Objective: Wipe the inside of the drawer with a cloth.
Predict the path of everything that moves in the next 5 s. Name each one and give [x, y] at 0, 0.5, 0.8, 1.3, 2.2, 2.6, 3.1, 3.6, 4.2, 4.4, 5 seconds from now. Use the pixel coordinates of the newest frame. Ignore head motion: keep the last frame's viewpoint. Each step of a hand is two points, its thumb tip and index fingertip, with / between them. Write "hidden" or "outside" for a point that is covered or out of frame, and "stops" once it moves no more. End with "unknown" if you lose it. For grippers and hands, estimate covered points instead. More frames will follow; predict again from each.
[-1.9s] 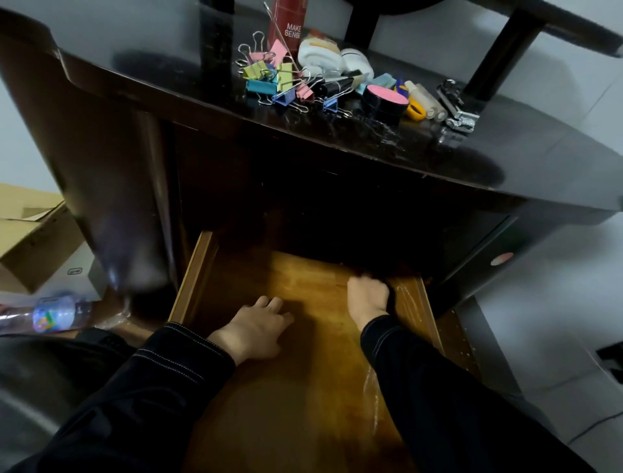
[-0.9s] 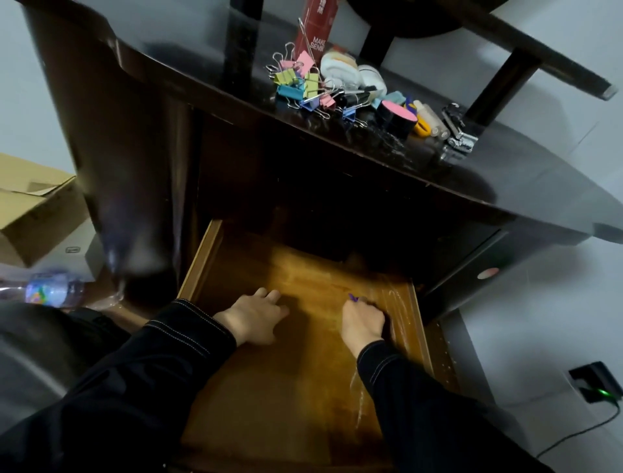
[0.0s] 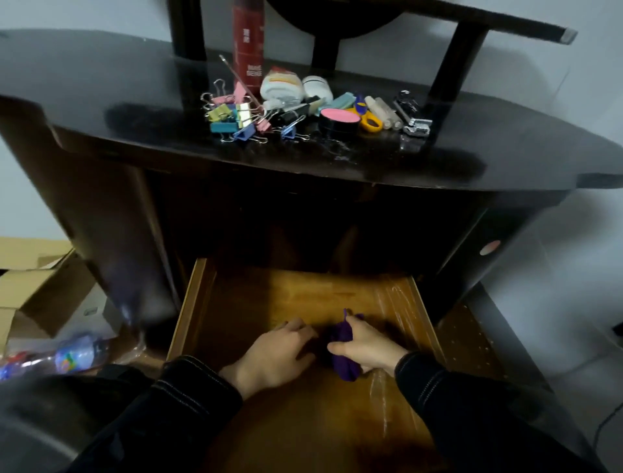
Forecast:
purple cloth: [344, 351] [352, 330] [347, 309] [363, 338] [372, 288] [374, 317] [371, 288] [378, 315] [379, 368] [378, 344] [391, 380]
left hand: [315, 352]/[320, 332] [358, 349]/[352, 322] [334, 320]/[348, 301] [358, 343]/[367, 333] [366, 294]/[376, 285] [363, 331]/[377, 317] [366, 297]/[378, 283] [366, 317]/[384, 309] [378, 379]/[383, 364] [378, 345]/[383, 336] [385, 383]/[394, 376]
right hand: [325, 343]/[344, 313] [405, 306]/[401, 301] [406, 302]/[409, 287] [412, 290]/[414, 286] stops

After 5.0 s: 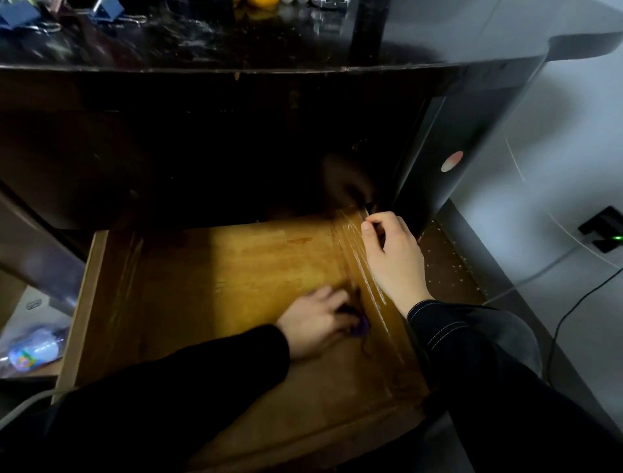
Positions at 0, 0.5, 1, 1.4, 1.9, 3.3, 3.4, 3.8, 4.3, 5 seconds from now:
purple cloth: [354, 322] [366, 350] [346, 274] [371, 366] [352, 389] [343, 272] [347, 280] [347, 290] [370, 381] [256, 275]
left hand: [348, 326]/[358, 317] [359, 371]/[369, 362] [343, 280]/[346, 268] [374, 374]/[380, 367] [343, 396]/[359, 399] [344, 280]/[349, 271] [348, 294]/[351, 286] [344, 294]/[353, 282] [354, 388]/[377, 385] [273, 269]/[270, 250]
right hand: [369, 224]/[369, 223] [366, 224]/[367, 222] [368, 225]/[368, 221] [368, 225]/[367, 223] [367, 226]/[368, 222] [366, 225]/[368, 221] [366, 226]/[368, 221] [367, 226]/[368, 221] [367, 225]/[368, 222] [313, 270]/[306, 253]

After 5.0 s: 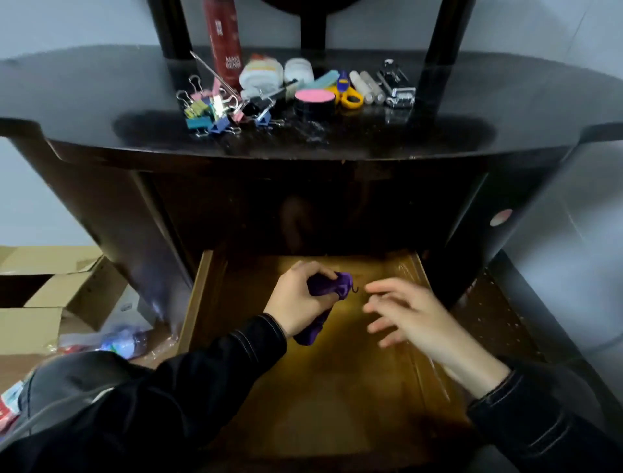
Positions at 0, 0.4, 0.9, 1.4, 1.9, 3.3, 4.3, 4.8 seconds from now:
purple cloth: [322, 297] [334, 321] [323, 363] [298, 356] [255, 401] [214, 428] [245, 422] [243, 424]
left hand: [336, 294]/[335, 279] [319, 315]/[322, 283] [213, 297]/[224, 286] [214, 305]/[214, 280] [213, 306]/[215, 288] [210, 303]/[215, 291] stops
right hand: [371, 297]/[365, 283] [327, 287]/[321, 289] [303, 359]/[308, 340] [317, 362]/[296, 348] [241, 409]/[232, 404] [199, 435]/[177, 441] [228, 434]/[212, 439] [232, 438]/[215, 445]

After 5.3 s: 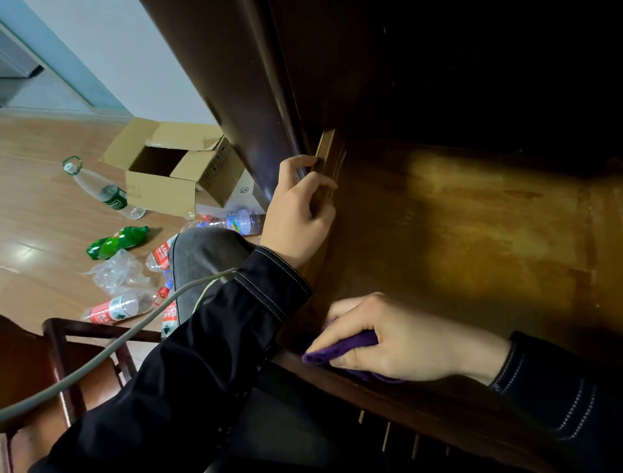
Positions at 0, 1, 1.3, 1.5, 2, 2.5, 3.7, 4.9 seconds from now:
purple cloth: [349, 350] [399, 318] [403, 346] [384, 353] [379, 354] [386, 354] [396, 361] [398, 361]
left hand: [325, 200]/[331, 191] [374, 238]/[389, 215] [387, 266]/[406, 236] [386, 264]/[406, 238] [389, 259]/[403, 238] stops
right hand: [332, 355]/[305, 351] [386, 340]/[369, 293] [397, 356]/[388, 347] [385, 366]/[387, 372] [376, 363]/[368, 364] [377, 365]/[361, 362] [385, 372]/[367, 366] [402, 372]/[386, 368]

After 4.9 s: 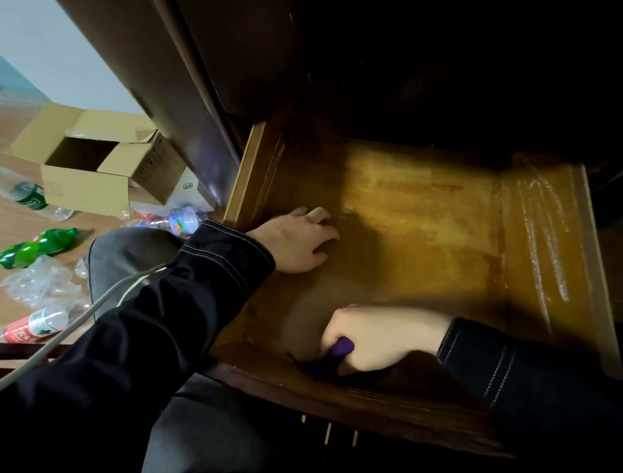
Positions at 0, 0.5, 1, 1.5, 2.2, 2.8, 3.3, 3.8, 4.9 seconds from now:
purple cloth: [336, 354] [341, 360] [359, 364] [356, 363] [359, 362] [355, 367] [369, 364] [390, 373] [393, 369]
left hand: [328, 253]/[341, 233] [328, 254]/[342, 232] [343, 276]/[354, 240] [345, 268]/[356, 235] [348, 266]/[356, 234] stops
right hand: [339, 365]/[324, 363] [346, 365]/[338, 366] [354, 376]/[340, 376] [356, 376]/[347, 373] [355, 375]/[336, 369] [351, 377]/[327, 366] [367, 379]/[352, 373] [383, 384]/[365, 375] [391, 382]/[380, 378]

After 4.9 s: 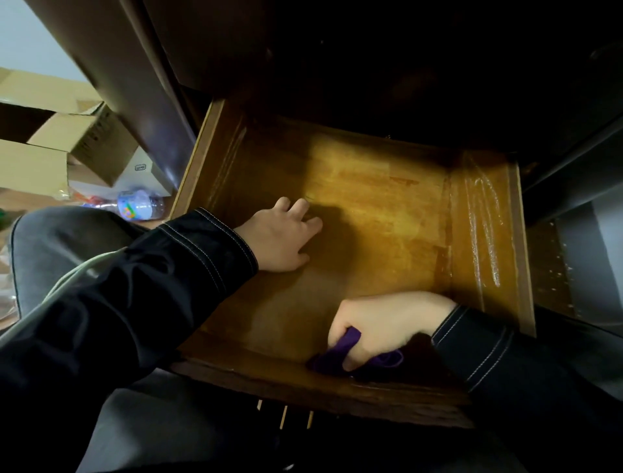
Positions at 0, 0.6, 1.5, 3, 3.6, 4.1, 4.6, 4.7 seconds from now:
purple cloth: [345, 352] [354, 354] [359, 357] [354, 295] [370, 354] [376, 358] [374, 355] [378, 358]
left hand: [310, 254]/[317, 223] [310, 254]/[319, 222] [337, 296]/[356, 259] [363, 291]/[376, 281] [390, 364]/[367, 369] [399, 362]/[394, 369] [400, 368]/[399, 369] [411, 368]/[411, 368]
right hand: [343, 364]/[333, 361] [345, 366]/[334, 355] [361, 371]/[349, 365] [463, 244]/[447, 240] [455, 244]/[448, 248] [457, 244]/[451, 247] stops

